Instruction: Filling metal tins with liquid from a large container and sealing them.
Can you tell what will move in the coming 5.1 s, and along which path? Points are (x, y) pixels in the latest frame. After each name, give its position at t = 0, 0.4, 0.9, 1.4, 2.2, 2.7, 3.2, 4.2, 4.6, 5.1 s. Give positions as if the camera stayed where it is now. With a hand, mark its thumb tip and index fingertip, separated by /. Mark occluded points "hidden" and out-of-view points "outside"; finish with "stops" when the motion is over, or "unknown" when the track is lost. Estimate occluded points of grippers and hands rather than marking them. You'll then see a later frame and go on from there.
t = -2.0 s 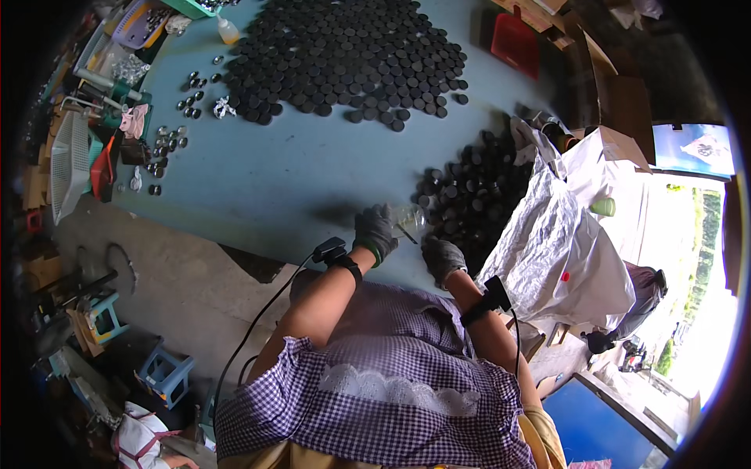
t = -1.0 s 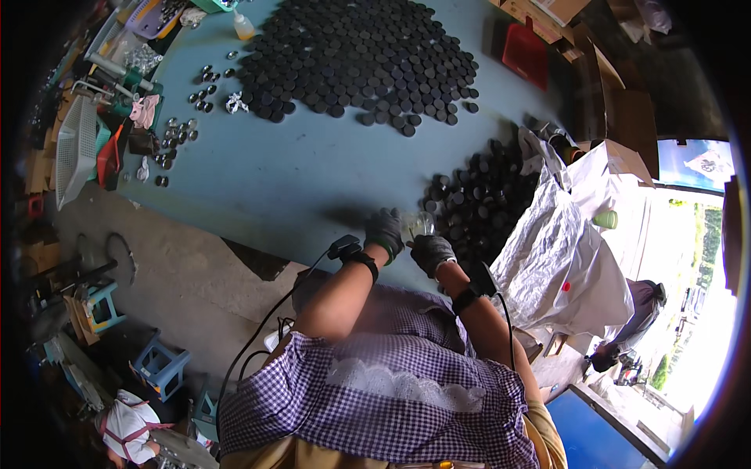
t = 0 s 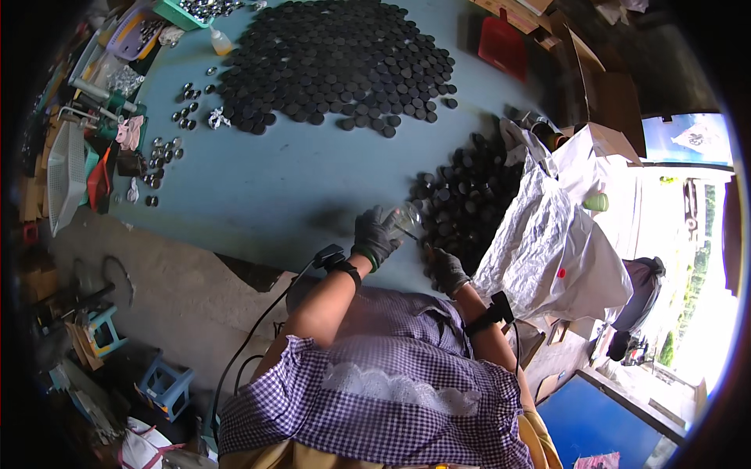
left hand: (395, 240)/(391, 208) (400, 237)/(410, 218) (405, 231)/(398, 213) (406, 231)/(399, 214) (394, 231)/(397, 213) (400, 234)/(409, 216) (397, 238)/(404, 213) (390, 235)/(390, 207) stops
right hand: (427, 260)/(425, 252) (427, 252)/(425, 249) (424, 254)/(425, 253) (422, 252)/(422, 249) (417, 253)/(419, 252) stops

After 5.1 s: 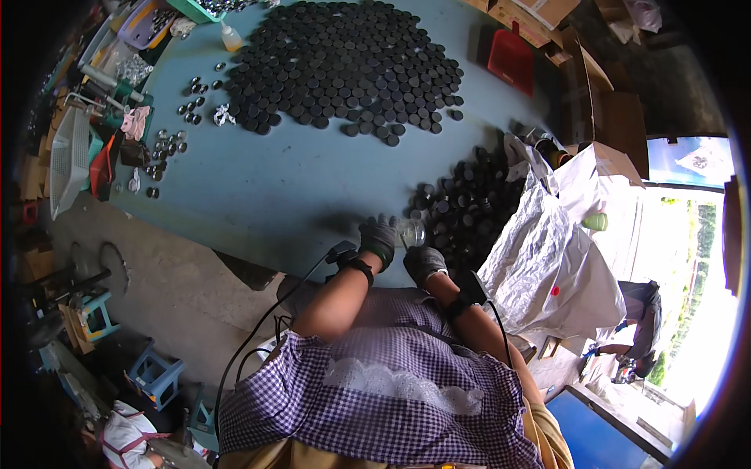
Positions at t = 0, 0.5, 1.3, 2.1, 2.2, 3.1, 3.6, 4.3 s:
left hand: (387, 239)/(390, 217) (387, 241)/(392, 219) (388, 251)/(389, 227) (397, 254)/(391, 225) (395, 253)/(389, 224) (393, 256)/(386, 229) (384, 249)/(391, 223) (387, 242)/(390, 228)

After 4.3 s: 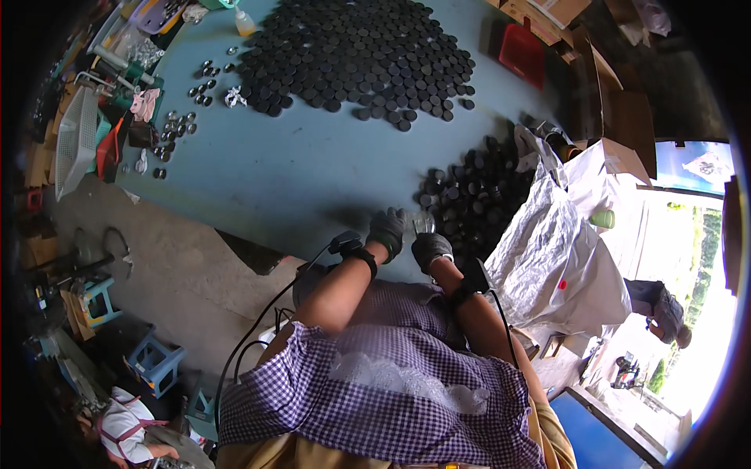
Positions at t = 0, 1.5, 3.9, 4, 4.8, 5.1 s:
clear plastic bottle (neck section): (410, 223) (406, 220) (397, 229) (397, 228) (386, 227) (379, 224)
yellow-handled knife: (415, 231) (417, 242) (404, 245) (404, 243) (392, 234) (388, 244)
left hand: (396, 228)/(399, 213) (397, 242)/(397, 212) (383, 239)/(383, 212) (383, 240)/(383, 213) (377, 246)/(377, 216) (369, 245)/(370, 214)
right hand: (419, 250)/(421, 252) (423, 261)/(424, 261) (408, 263)/(410, 263) (408, 262)/(410, 262) (396, 249)/(399, 229) (392, 261)/(394, 259)

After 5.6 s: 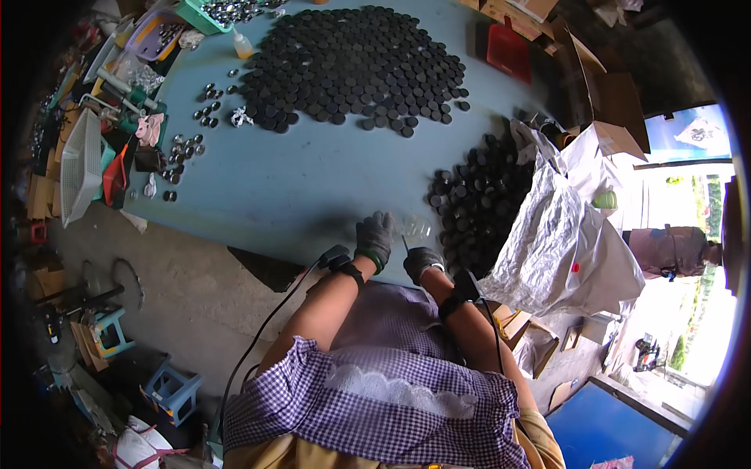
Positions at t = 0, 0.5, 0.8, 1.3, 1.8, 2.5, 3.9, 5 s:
clear plastic bottle (neck section): (395, 227) (398, 224) (396, 224) (388, 227) (359, 234) (358, 234) (527, 401) (567, 463)
clear plastic bottle base: hidden hidden hidden (432, 230) (432, 230) (432, 230) (533, 424) (563, 464)
yellow-handled knife: (406, 245) (408, 238) (402, 229) (410, 242) (401, 246) (413, 260) (413, 260) hidden
left hand: (385, 234)/(389, 212) (386, 238)/(386, 214) (388, 239)/(388, 214) (387, 239)/(386, 214) (375, 243)/(361, 215) (372, 256)/(347, 220) (516, 411)/(534, 394) (571, 464)/(568, 460)
right hand: (414, 265)/(415, 266) (414, 257)/(414, 256) (410, 253)/(409, 250) (418, 268)/(418, 265) (411, 262)/(413, 256) (432, 249)/(448, 215) (520, 424)/(538, 420) (556, 464)/(560, 466)

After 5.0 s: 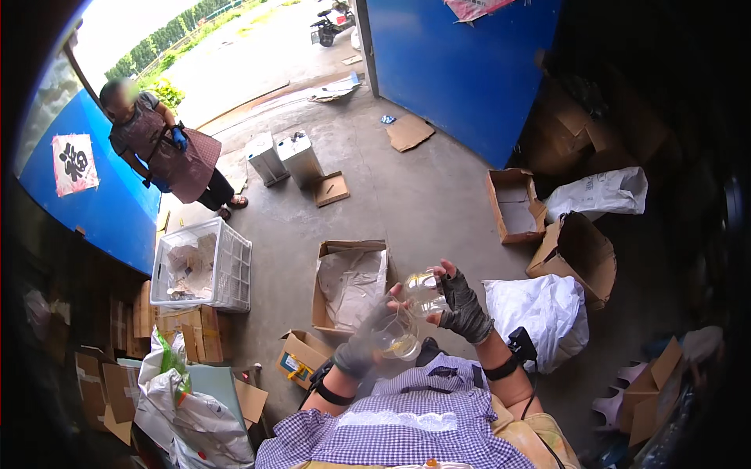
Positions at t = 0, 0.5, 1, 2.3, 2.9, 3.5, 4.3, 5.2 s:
clear plastic bottle (neck section): (397, 337) (461, 165) (432, 85) (293, 69) (282, 73) (285, 83) (292, 120) (290, 121)
clear plastic bottle base: (425, 293) (458, 169) (440, 102) hidden hidden hidden hidden hidden
left hand: (379, 361)/(400, 304) (452, 200)/(452, 164) (431, 99)/(433, 96) (307, 71)/(293, 77) (290, 81)/(278, 80) (294, 89)/(282, 91) (296, 119)/(296, 133) (295, 120)/(294, 133)
right hand: (428, 322)/(444, 262) (465, 194)/(459, 159) (449, 113)/(440, 101) (302, 37)/(301, 36) (286, 74)/(290, 74) (293, 82)/(297, 82) (362, 95)/(364, 97) (361, 86)/(364, 90)

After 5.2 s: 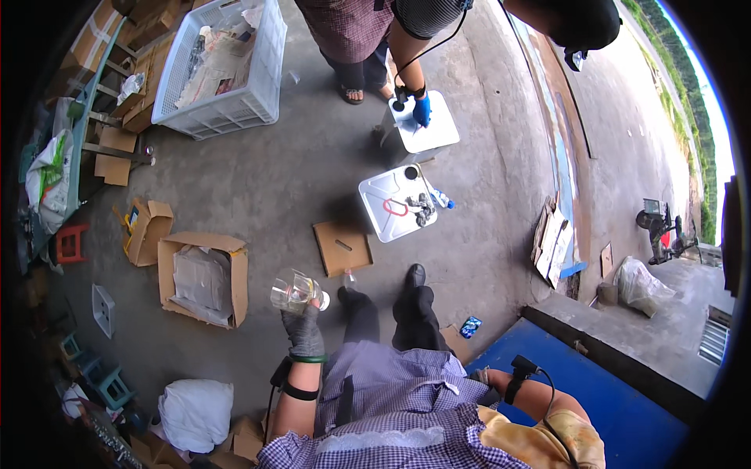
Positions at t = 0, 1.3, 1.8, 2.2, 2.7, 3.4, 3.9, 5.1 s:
clear plastic bottle (neck section): (298, 293) (364, 236) (372, 221) (403, 183) (413, 173) stops
left hand: (315, 299)/(292, 284) (383, 251)/(350, 233) (386, 230)/(364, 217) (416, 196)/(393, 180) (413, 187)/(397, 168) (409, 188)/(396, 164) (366, 239)/(364, 239) (344, 233)/(344, 230)
right hand: (454, 385)/(451, 382) (419, 247)/(413, 251) (413, 252)/(410, 260) (429, 292)/(428, 290) (426, 268)/(426, 267) (426, 219)/(428, 217) (437, 208)/(437, 210) (440, 203)/(444, 186)

